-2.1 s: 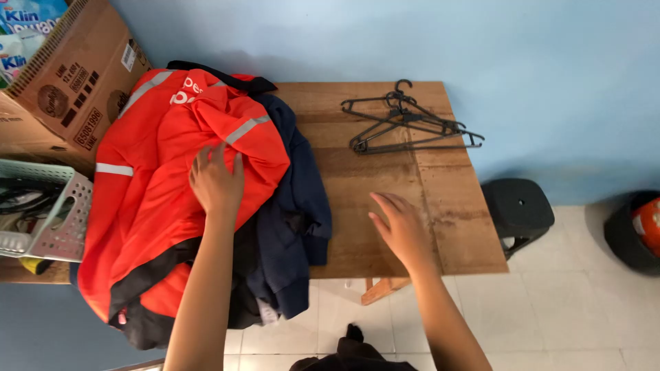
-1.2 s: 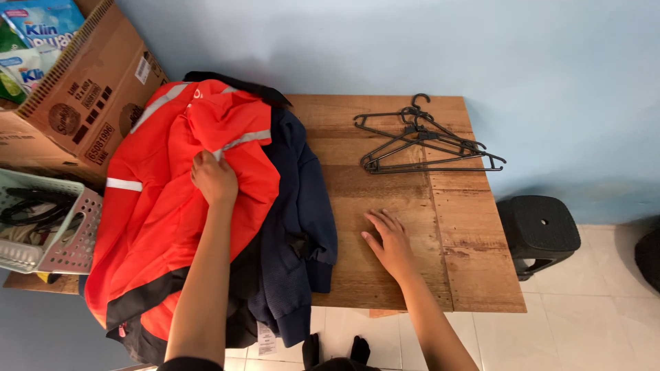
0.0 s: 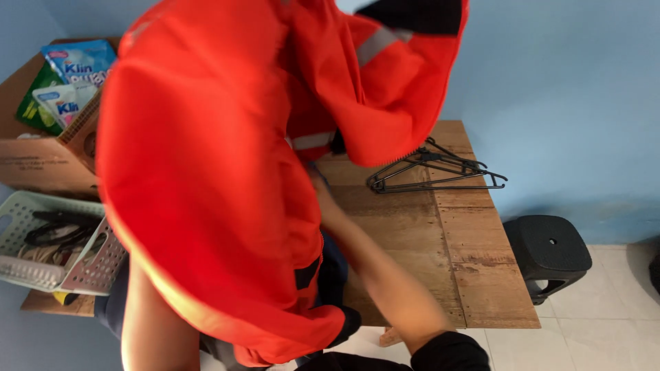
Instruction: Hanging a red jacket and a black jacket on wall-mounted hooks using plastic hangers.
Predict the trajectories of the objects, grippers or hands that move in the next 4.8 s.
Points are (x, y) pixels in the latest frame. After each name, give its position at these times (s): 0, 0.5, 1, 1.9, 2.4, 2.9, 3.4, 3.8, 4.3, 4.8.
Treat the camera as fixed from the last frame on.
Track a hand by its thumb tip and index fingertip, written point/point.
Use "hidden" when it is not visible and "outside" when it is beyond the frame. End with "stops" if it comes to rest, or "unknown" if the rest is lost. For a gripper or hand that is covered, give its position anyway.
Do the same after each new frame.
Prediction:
red jacket: (237, 170) (267, 167) (289, 222) (284, 212) (286, 213) (308, 216) (307, 207) (304, 209) (311, 203) (316, 220)
left hand: (147, 98)/(165, 85) (190, 124)/(202, 121) (200, 185)/(186, 177) (218, 254)/(225, 246) (210, 252)/(207, 253) (169, 264)/(178, 271) (259, 279)/(273, 255) (264, 281)/(276, 260) (265, 285)/(269, 265) (254, 322)/(275, 303)
right hand: (291, 177)/(284, 168) (378, 54)/(381, 28) (308, 202)/(311, 183) (328, 247)/(332, 234) (374, 187)/(372, 179) (474, 204)/(480, 194) (348, 231)/(352, 226) (351, 236)/(358, 232) (495, 257)/(508, 251) (375, 297)/(391, 276)

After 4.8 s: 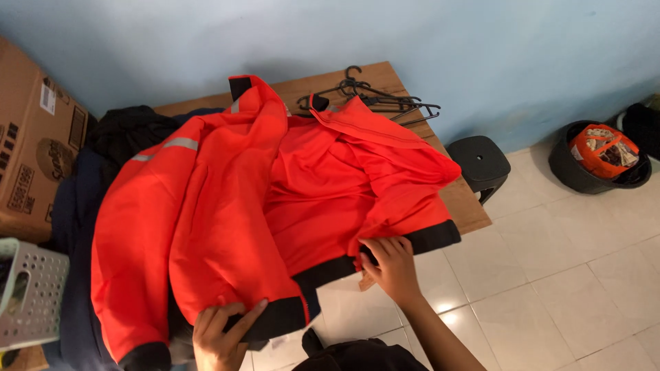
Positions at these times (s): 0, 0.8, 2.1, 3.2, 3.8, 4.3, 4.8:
red jacket: (278, 206) (265, 207) (273, 209) (263, 192) (264, 199) (272, 191) (271, 204)
left hand: (243, 328)/(260, 302) (286, 334)/(286, 310) (299, 124)/(286, 125) (243, 122)/(236, 127) (237, 123)/(233, 133) (246, 123)/(240, 131) (249, 150)/(236, 131)
right hand: (356, 262)/(365, 238) (334, 223)/(337, 210) (362, 132)/(367, 135) (434, 76)/(428, 69) (382, 133)/(377, 138) (398, 115)/(407, 105) (400, 162)/(399, 145)

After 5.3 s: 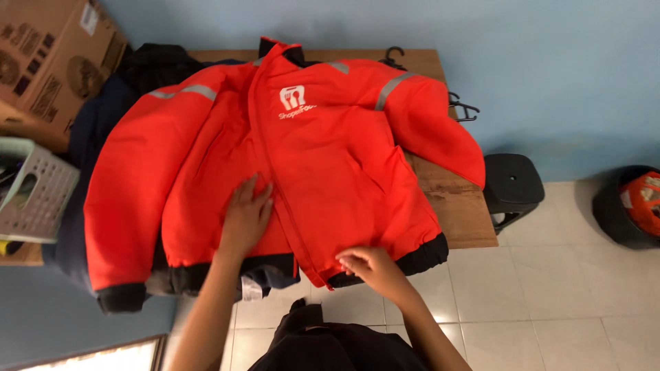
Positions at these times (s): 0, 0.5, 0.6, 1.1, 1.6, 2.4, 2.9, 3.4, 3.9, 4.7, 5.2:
red jacket: (276, 170) (273, 168) (276, 172) (280, 180) (283, 184) (285, 182) (283, 183) (284, 186) (286, 188) (287, 195) (287, 189)
left hand: (271, 202)/(269, 185) (283, 285)/(287, 281) (287, 277)/(291, 277) (281, 280)/(286, 285) (293, 300)/(297, 303) (302, 303)/(306, 310) (300, 306)/(303, 313) (299, 307)/(301, 312) (301, 313)/(299, 324) (303, 326)/(301, 340) (283, 244)/(273, 244)
right hand: (344, 260)/(337, 256) (336, 278)/(333, 284) (335, 284)/(336, 282) (326, 313)/(322, 307) (316, 306)/(313, 303) (318, 298)/(315, 296) (317, 343)/(326, 337) (308, 325)/(306, 310) (303, 273)/(304, 268) (305, 245)/(305, 239) (299, 245)/(294, 225)

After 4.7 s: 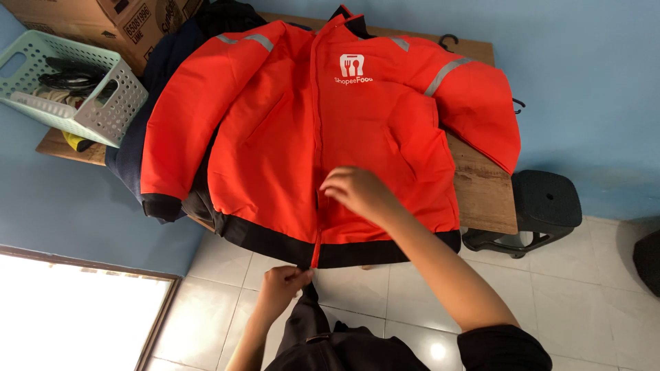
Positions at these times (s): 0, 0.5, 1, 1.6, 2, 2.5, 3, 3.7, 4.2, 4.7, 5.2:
red jacket: (320, 142) (321, 141) (321, 139) (322, 146) (326, 150) (328, 129) (331, 120) (330, 138) (333, 127) stops
left hand: (311, 269)/(306, 282) (307, 191)/(298, 190) (295, 187)/(302, 194) (320, 197)/(302, 178) (325, 157)/(310, 160) (336, 165)/(326, 124) (336, 163)/(327, 123) (334, 164)/(326, 129) (311, 228)/(313, 205) (309, 245)/(316, 240) (311, 238)/(314, 235)
right hand: (328, 188)/(328, 184) (321, 194)/(320, 176) (308, 158)/(298, 165) (297, 112)/(296, 109) (307, 71)/(311, 72) (319, 26)/(326, 30) (347, 12)/outside (344, 126)/(350, 110) (327, 227)/(325, 215) (327, 234)/(332, 216) (326, 226)/(327, 216)

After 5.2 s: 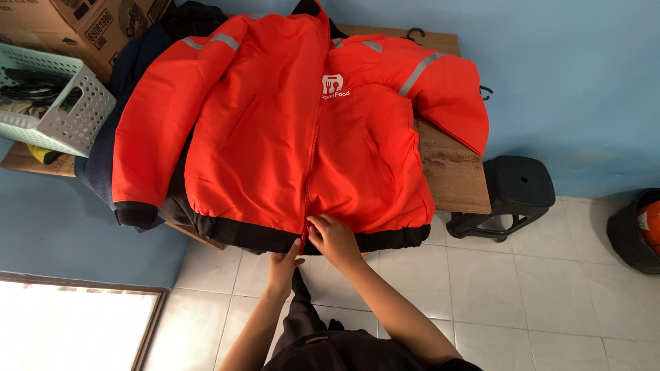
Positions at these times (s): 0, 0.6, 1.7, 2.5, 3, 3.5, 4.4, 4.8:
red jacket: (307, 129) (308, 130) (304, 133) (307, 127) (306, 125) (311, 127) (314, 112) (310, 120)
left hand: (296, 242)/(299, 239) (298, 242)/(300, 233) (299, 260)/(294, 261) (306, 182)/(298, 187) (320, 135)/(299, 145) (320, 111)/(306, 114) (314, 79)/(293, 97) (310, 48)/(296, 35)
right hand: (310, 228)/(310, 218) (309, 241)/(306, 226) (311, 163)/(316, 162) (310, 119)/(317, 120) (318, 91)/(324, 89) (317, 92)/(323, 93) (326, 51)/(332, 50) (334, 49)/(339, 47)

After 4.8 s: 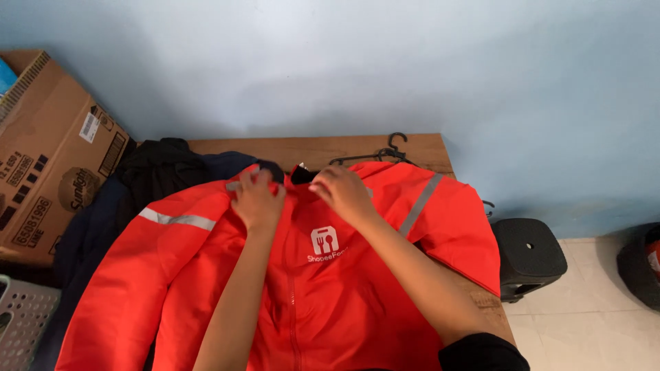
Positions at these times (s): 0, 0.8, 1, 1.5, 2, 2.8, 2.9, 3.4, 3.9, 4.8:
red jacket: (294, 273) (292, 264) (291, 259) (288, 261) (287, 261) (287, 262) (287, 263) (288, 260) (287, 257) (286, 253)
black plastic hanger: hidden hidden hidden (408, 159) (412, 172) (425, 151) (435, 143) (461, 93) (308, 96) (305, 164)
left hand: (285, 186)/(267, 174) (292, 195)/(286, 181) (283, 195)/(264, 201) (269, 199)/(263, 201) (269, 202)/(263, 204) (268, 202)/(263, 205) (268, 202)/(263, 205) (267, 194)/(261, 201) (257, 196)/(255, 199) (221, 189)/(222, 183)
right hand: (312, 190)/(317, 184) (314, 182)/(308, 159) (322, 182)/(322, 176) (361, 187)/(355, 180) (405, 170)/(413, 163) (432, 121)/(416, 122) (440, 112)/(428, 112) (441, 59)/(497, 42) (375, 76)/(372, 86) (314, 136)/(338, 127)

